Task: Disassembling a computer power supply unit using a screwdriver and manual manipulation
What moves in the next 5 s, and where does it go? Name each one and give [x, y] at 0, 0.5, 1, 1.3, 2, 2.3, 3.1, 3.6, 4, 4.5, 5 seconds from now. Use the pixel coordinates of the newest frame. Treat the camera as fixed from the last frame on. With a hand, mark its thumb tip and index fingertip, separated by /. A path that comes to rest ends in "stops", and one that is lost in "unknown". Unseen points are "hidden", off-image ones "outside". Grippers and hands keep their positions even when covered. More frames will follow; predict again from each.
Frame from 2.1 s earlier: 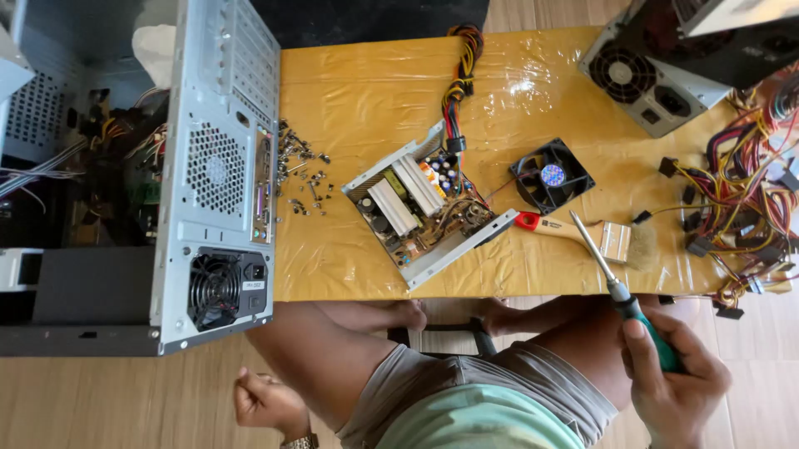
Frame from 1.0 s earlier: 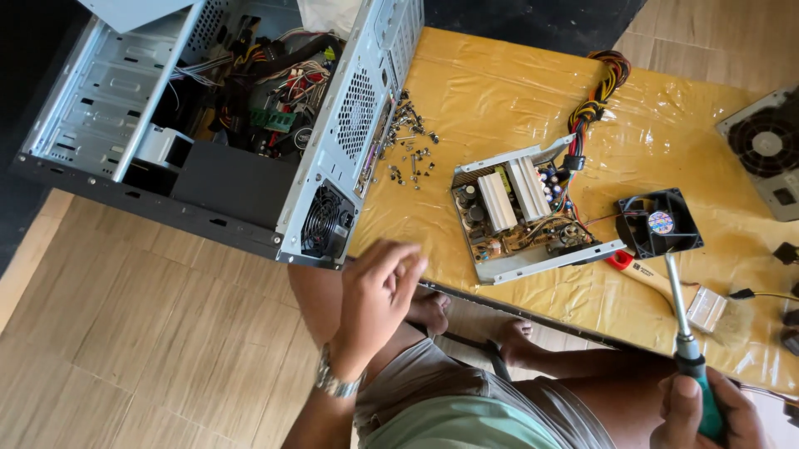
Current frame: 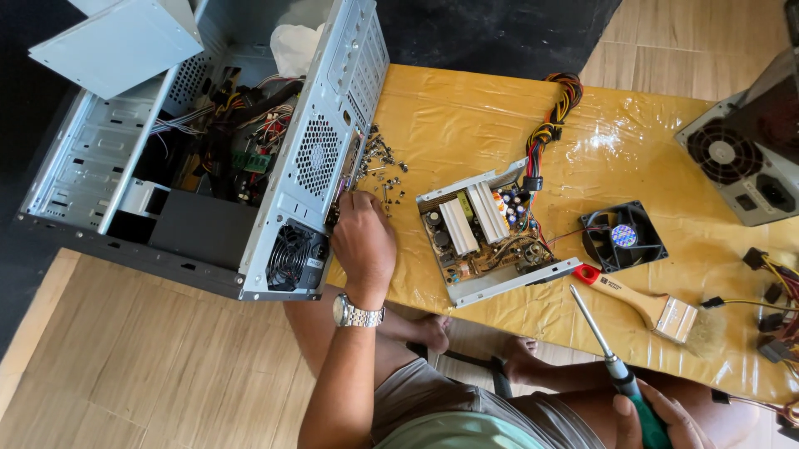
green-handled screwdriver: [618, 370] [614, 385] [542, 400] [546, 403] [553, 402] [574, 409] [576, 370] [574, 370] [572, 367] stops
small metal screw: hidden hidden hidden [463, 330] [469, 346] [495, 339] [526, 288] [526, 286] [527, 289] hidden hidden
left hand: [372, 200]/[373, 205] [364, 235]/[369, 229] [413, 304]/[419, 302] [445, 334]/[448, 325] [457, 352]/[468, 346] [485, 370]/[492, 335] [505, 326]/[510, 288] [501, 329]/[512, 281] [501, 316]/[512, 286] stops
right hand: [626, 394]/[641, 383] [621, 411]/[637, 397] [555, 426]/[566, 398] [554, 428]/[570, 402] [565, 425]/[587, 406] [592, 440]/[600, 415] [584, 401]/[595, 380] [575, 392]/[598, 387] [577, 394]/[580, 380] [574, 395]/[575, 386] [592, 387]/[571, 377]

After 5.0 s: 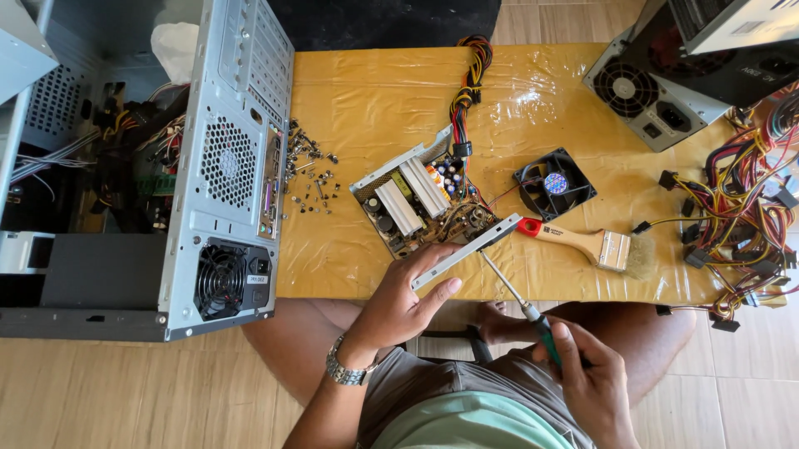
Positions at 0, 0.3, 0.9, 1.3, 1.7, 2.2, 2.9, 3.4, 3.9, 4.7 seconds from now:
right hand: [558, 329]/[538, 324] [553, 328]/[540, 364] [557, 327]/[540, 361] [535, 345]/[547, 338] [560, 328]/[548, 323] [533, 342]/[549, 327] [563, 325]/[540, 326] [536, 338]/[551, 327] [544, 331]/[534, 330] [538, 333]/[551, 322]

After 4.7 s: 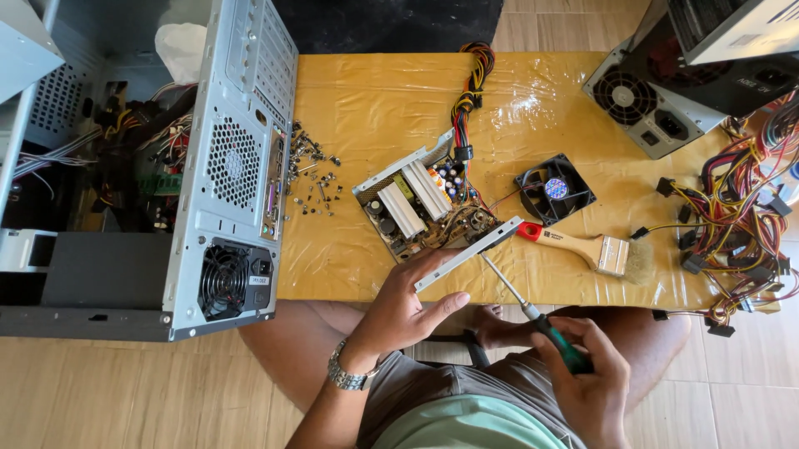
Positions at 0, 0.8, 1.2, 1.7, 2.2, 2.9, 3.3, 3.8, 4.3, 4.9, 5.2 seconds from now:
green-handled screwdriver: [536, 316] [566, 279] [569, 279] [583, 296] [584, 308] [573, 317] [661, 246] [604, 185] [615, 168] stops
open power supply unit with cables: [428, 210] [423, 205] [423, 207] [428, 211] [433, 216] [440, 222] [434, 234] [432, 229] [441, 226] [429, 221] [429, 221]
small black cooling fan: [554, 188] [554, 188] [554, 188] [554, 188] [554, 188] [554, 188] [554, 188] [554, 188] [555, 192] [474, 204] [557, 189]
left hand: [467, 294]/[469, 255] [440, 224]/[456, 221] [442, 231]/[460, 228] [455, 249]/[472, 242] [466, 260]/[477, 253] [476, 273]/[486, 263] [462, 299]/[471, 283] [435, 298]/[438, 287] [433, 309]/[441, 271] [428, 256]/[417, 197] [466, 271]/[467, 224]
right hand: [538, 338]/[550, 326] [615, 309]/[615, 285] [582, 300]/[611, 277] [607, 321]/[603, 289] [589, 333]/[596, 308] [588, 330]/[579, 345] [680, 279]/[684, 248] [616, 204]/[619, 186] [540, 221]/[573, 175] [494, 228]/[482, 196] [573, 209]/[573, 171]

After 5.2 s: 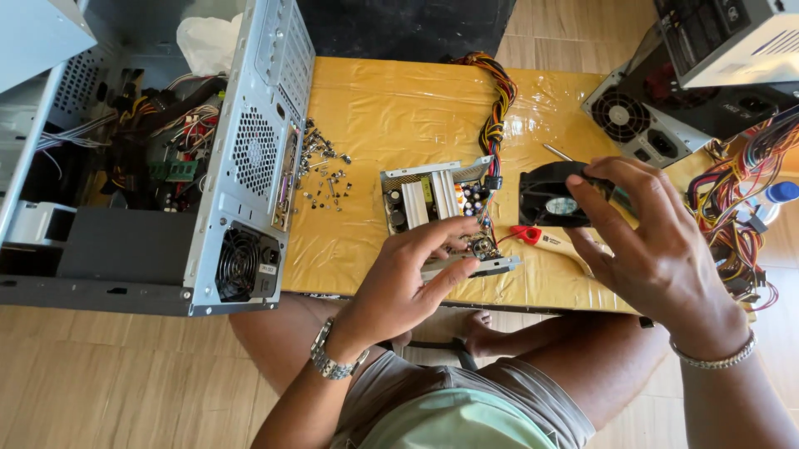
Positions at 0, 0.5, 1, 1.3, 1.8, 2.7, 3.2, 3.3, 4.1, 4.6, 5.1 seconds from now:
green-handled screwdriver: [568, 160] [568, 160] [568, 160] [568, 160] [568, 160] [568, 160] [568, 160] [568, 160] [568, 160] [568, 160] [681, 179]
open power supply unit with cables: [442, 218] [450, 214] [450, 216] [447, 218] [447, 223] [446, 224] [446, 222] [446, 221] [449, 221] [465, 206] [467, 202]
small black cooling fan: [561, 196] [568, 210] [455, 239] [446, 246] [445, 259] [444, 261] [440, 257] [436, 258] [449, 263] [468, 248] hidden
left hand: [474, 268]/[476, 224] [477, 276]/[478, 263] [434, 261]/[425, 236] [425, 271]/[415, 236] [430, 287]/[428, 252] [434, 287]/[428, 247] [422, 289]/[406, 252] [418, 288]/[401, 269] [430, 285]/[422, 270] [472, 270]/[463, 240] [511, 251]/[519, 231]
right hand: [575, 215]/[577, 179] [560, 238]/[605, 194] [498, 245]/[478, 210] [489, 242]/[438, 254] [480, 252]/[466, 248] [477, 268]/[463, 262] [476, 256]/[468, 255] [472, 258]/[468, 257] [491, 274]/[480, 245] [618, 222]/[630, 203] [622, 219]/[643, 195]

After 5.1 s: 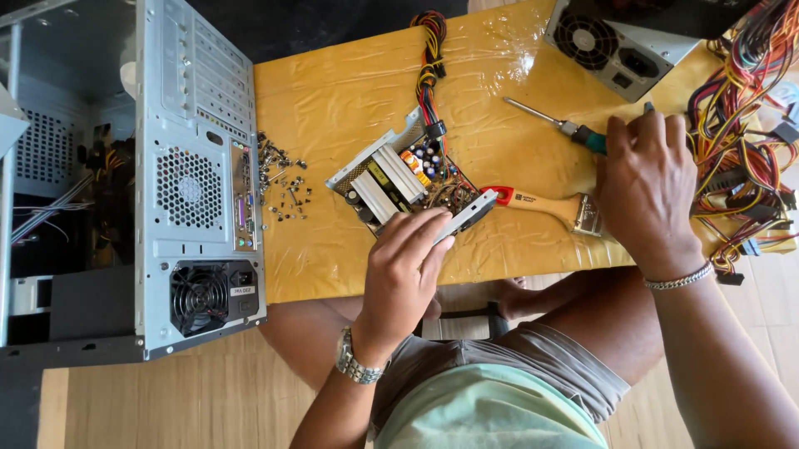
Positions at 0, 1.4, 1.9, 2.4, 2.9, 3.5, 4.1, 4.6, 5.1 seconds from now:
green-handled screwdriver: [576, 132] [533, 205] [516, 205] [535, 208] [505, 314] [520, 319] [528, 343] [539, 313] [526, 298]
small metal screw: hidden hidden hidden [273, 200] [412, 272] [430, 277] [447, 297] [470, 246] [456, 234]
left hand: [448, 235]/[450, 214] [287, 235]/[272, 220] [281, 191]/[280, 177] [270, 207]/[271, 205] [393, 267]/[403, 262] [419, 278]/[429, 273] [439, 301]/[449, 290] [454, 247]/[452, 218] [445, 238]/[450, 221]
right hand: [602, 162]/[619, 130] [531, 243]/[544, 229] [519, 244]/[530, 225] [544, 247]/[548, 227] [517, 339]/[526, 312] [533, 342]/[544, 311] [540, 372]/[543, 338] [546, 348]/[557, 318] [536, 334]/[545, 303]

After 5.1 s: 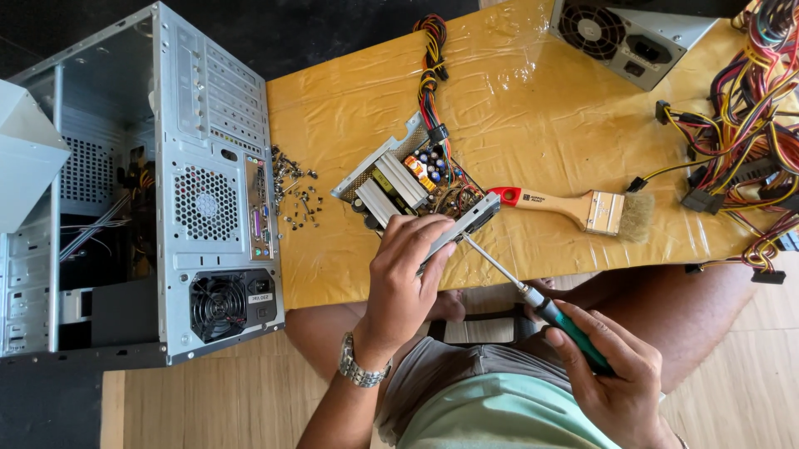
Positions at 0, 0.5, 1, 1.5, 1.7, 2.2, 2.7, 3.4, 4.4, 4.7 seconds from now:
green-handled screwdriver: [537, 299] [549, 326] [546, 342] [550, 345] [557, 343] [552, 332] [543, 304] [537, 300] [501, 206] [500, 206]
open power supply unit with cables: [409, 192] [406, 194] [406, 194] [406, 194] [406, 194] [406, 194] [409, 191] [406, 188] [364, 192] [363, 194]
small metal screw: [464, 236] [468, 260] [451, 283] [451, 298] [455, 302] [466, 268] [464, 234] [463, 234] hidden hidden
left hand: [450, 241]/[454, 223] [435, 287]/[422, 257] [447, 293]/[438, 271] [440, 298]/[452, 294] [440, 300]/[455, 297] [452, 275]/[445, 236] [450, 241]/[452, 220] [447, 240]/[451, 220] [393, 184]/[401, 167] [398, 185]/[403, 170]
right hand: [550, 336]/[559, 304] [567, 358]/[572, 327] [561, 372]/[565, 337] [568, 375]/[575, 335] [574, 358]/[587, 334] [568, 361]/[575, 331] [559, 338]/[568, 308] [540, 331]/[584, 315] [514, 248]/[551, 208] [511, 234]/[544, 202]

